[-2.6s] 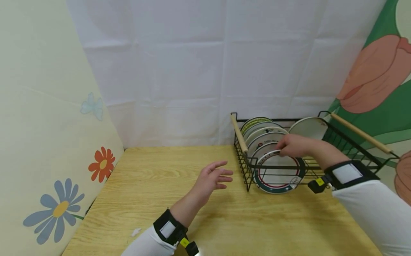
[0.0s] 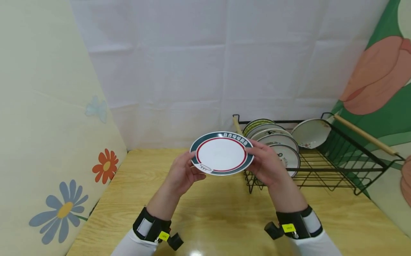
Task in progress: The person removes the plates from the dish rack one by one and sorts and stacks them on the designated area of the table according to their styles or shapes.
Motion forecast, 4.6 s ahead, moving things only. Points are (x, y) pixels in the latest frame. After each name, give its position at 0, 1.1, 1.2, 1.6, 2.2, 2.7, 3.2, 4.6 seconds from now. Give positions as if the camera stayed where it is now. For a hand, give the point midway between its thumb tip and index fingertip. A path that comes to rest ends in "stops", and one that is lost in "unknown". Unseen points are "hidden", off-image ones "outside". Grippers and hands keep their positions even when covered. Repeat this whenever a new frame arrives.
green-rimmed plate with red ring: (222, 153) (217, 149) (214, 147) (195, 138) (164, 147) (158, 156) (158, 158) (159, 162)
left hand: (207, 153) (203, 150) (201, 148) (186, 142) (161, 152) (155, 163) (154, 165) (137, 159)
right hand: (252, 143) (252, 139) (249, 138) (229, 140) (206, 155) (200, 164) (199, 165) (200, 160)

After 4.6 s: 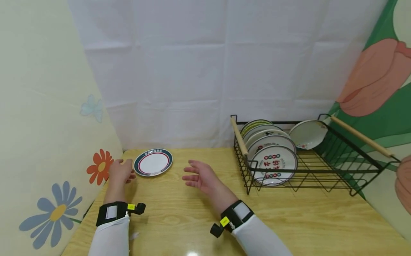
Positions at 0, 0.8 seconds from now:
left hand: (133, 160) (168, 137)
right hand: (198, 161) (245, 120)

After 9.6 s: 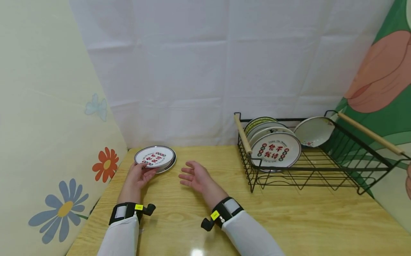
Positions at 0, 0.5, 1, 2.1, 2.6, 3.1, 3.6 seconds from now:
left hand: (150, 161) (151, 163) (149, 164) (148, 169) (144, 162) (153, 142) (170, 136)
right hand: (195, 163) (194, 164) (194, 165) (193, 166) (194, 163) (205, 135) (233, 107)

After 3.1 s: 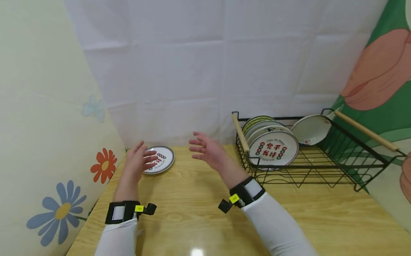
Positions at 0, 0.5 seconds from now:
left hand: (152, 143) (168, 136)
right hand: (203, 134) (231, 106)

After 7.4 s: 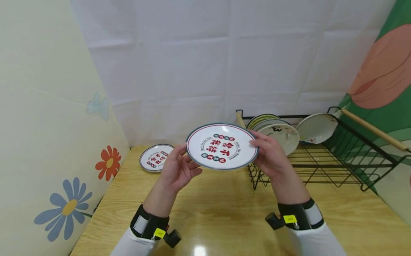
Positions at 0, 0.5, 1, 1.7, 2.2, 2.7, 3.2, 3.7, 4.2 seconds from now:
large white plate with red characters: (222, 146) (219, 149) (219, 147) (202, 136) (183, 130) (166, 132) (157, 139) (155, 149) (155, 155)
left hand: (200, 145) (200, 146) (201, 150) (190, 140) (174, 135) (159, 139) (151, 148) (149, 156) (150, 160)
right hand: (255, 135) (253, 136) (255, 133) (250, 132) (231, 132) (215, 139) (205, 150) (200, 158) (198, 161)

